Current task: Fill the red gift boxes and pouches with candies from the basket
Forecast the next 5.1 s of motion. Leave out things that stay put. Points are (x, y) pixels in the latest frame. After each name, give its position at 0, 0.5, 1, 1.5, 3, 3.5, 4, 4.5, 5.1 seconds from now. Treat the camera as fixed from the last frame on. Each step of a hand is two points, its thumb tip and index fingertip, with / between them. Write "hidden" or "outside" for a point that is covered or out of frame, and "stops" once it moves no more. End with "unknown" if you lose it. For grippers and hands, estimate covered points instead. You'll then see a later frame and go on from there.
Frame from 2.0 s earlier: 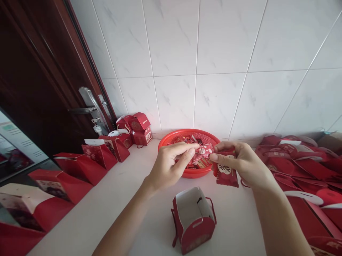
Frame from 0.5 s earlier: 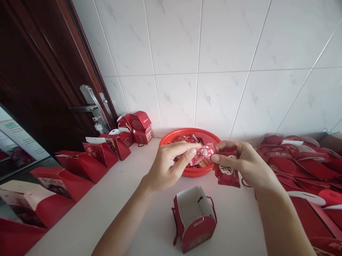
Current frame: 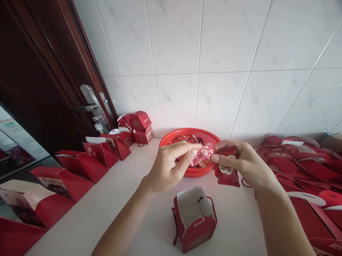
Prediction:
dark red packet with round white emblem: (228, 172) (226, 171) (226, 169) (225, 170) (218, 168) (218, 167) (225, 165) stops
left hand: (195, 151)/(206, 147) (196, 150)/(205, 147) (204, 158)/(203, 144) (202, 153)/(202, 142) (197, 148)/(199, 148) (199, 149)/(200, 157) (205, 157)/(208, 155) (207, 162)/(210, 152) (206, 163)/(210, 153)
right hand: (210, 160)/(213, 156) (209, 160)/(213, 156) (209, 157)/(212, 155) (207, 155)/(211, 154) (204, 152)/(205, 147) (203, 151)/(205, 152) (209, 155)/(208, 155) (211, 153)/(211, 157) (211, 153)/(212, 157)

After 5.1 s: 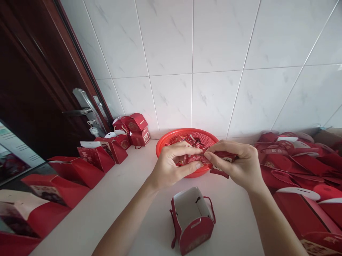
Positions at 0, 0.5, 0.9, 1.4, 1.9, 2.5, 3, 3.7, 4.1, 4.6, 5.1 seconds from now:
red polka-dot candy packet: (196, 158) (196, 158) (197, 158) (197, 158) (200, 147) (198, 147) stops
left hand: (201, 163)/(205, 153) (201, 164)/(205, 153) (201, 163)/(205, 152) (202, 163)/(205, 152) (194, 148)/(199, 143) (198, 152)/(199, 140) (198, 152)/(198, 139) (198, 149)/(197, 141) (195, 148)/(196, 143) (195, 147)/(198, 146) (193, 148)/(199, 143)
right hand: (205, 153)/(206, 157) (206, 153)/(206, 158) (206, 155)/(207, 159) (207, 154)/(206, 157) (210, 146)/(212, 147) (204, 153)/(207, 150) (204, 151)/(207, 152) (203, 151)/(206, 155) stops

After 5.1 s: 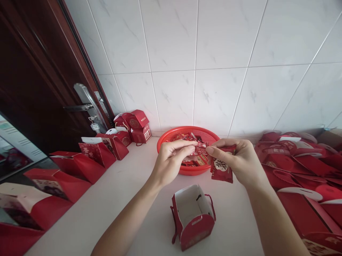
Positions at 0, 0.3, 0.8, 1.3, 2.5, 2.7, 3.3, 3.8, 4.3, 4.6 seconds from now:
red polka-dot candy packet: (200, 146) (200, 148) (197, 149) (197, 149) (197, 149) (197, 146) (199, 145) (200, 147) (194, 144) (193, 152)
dark red packet with round white emblem: (222, 167) (223, 167) (220, 168) (220, 168) (221, 168) (221, 167) (225, 169) (228, 169) (225, 159) (219, 152)
left hand: (196, 145)/(201, 141) (194, 147)/(200, 140) (192, 150)/(199, 143) (189, 151)/(198, 143) (188, 150)/(198, 142) (196, 145)/(200, 140) (197, 145)/(197, 139) (190, 150)/(202, 153) (193, 143)/(193, 131) (200, 148)/(203, 147)
right hand: (205, 151)/(208, 155) (205, 150)/(208, 156) (202, 150)/(206, 158) (203, 149)/(207, 158) (203, 151)/(208, 155) (204, 152)/(209, 155) (208, 152)/(212, 156) (211, 154)/(214, 156) (215, 138)/(216, 148) (217, 131)/(216, 141)

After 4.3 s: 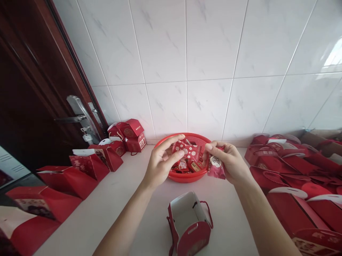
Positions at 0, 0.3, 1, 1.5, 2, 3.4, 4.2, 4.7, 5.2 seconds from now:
red gift box with cord handles: (190, 225) (190, 225) (190, 225) (190, 225) (190, 225) (190, 225) (190, 225) (188, 222) (190, 210)
red polka-dot candy packet: (186, 151) (187, 159) (195, 167) (192, 173) (191, 178) (178, 178) (196, 194) (190, 201) hidden
dark red packet with round white emblem: (216, 165) (210, 158) (207, 154) (212, 155) (211, 161) (211, 184) (228, 193) (206, 196) (203, 178)
small orange-red candy: hidden hidden hidden (195, 153) (195, 156) (190, 176) hidden hidden hidden
left hand: (186, 150)/(185, 139) (193, 155)/(197, 153) (202, 162)/(199, 165) (195, 157)/(191, 168) (197, 166)/(193, 168) (181, 173)/(186, 167) (186, 203)/(184, 200) (167, 218)/(184, 189) (172, 207)/(186, 181)
right hand: (205, 145)/(208, 154) (207, 138)/(208, 148) (194, 148)/(194, 148) (201, 146)/(201, 146) (197, 155)/(200, 158) (192, 180)/(197, 189) (209, 193)/(218, 205) (206, 198)/(216, 204) (187, 169)/(200, 179)

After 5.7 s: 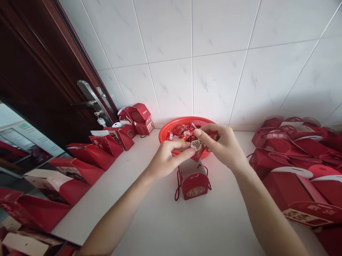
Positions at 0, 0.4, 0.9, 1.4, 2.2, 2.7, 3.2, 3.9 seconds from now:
dark red packet with round white emblem: (196, 147) (194, 164) hidden hidden (188, 172) (188, 172) (188, 172) hidden
red packet with green logo: (212, 137) (207, 142) (207, 141) (204, 135) (199, 133) (193, 135) (189, 134) (191, 169)
left hand: (196, 150)/(194, 157) (193, 164)/(180, 170) (186, 161)/(185, 170) (203, 147)/(206, 149) (197, 136)/(196, 137) (191, 131)/(190, 139) (194, 140)/(192, 132) unknown
right hand: (192, 130)/(199, 140) (208, 133)/(201, 132) (206, 135)/(198, 131) (206, 127)/(199, 122) (198, 140)/(200, 133) (200, 130)/(204, 135) (200, 129)/(204, 138) (200, 162)/(200, 168)

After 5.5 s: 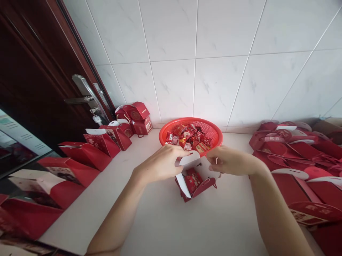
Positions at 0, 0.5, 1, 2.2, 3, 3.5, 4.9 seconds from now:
red gift box with cord handles: (196, 178) (195, 181) (193, 185) (196, 191) (197, 191) (197, 191) (198, 187)
right hand: (212, 170)/(219, 169) (206, 165)/(208, 165) (200, 187)/(194, 166) (205, 183)/(203, 186) (210, 173)/(205, 172) (210, 176)/(211, 179) (208, 181)/(202, 182)

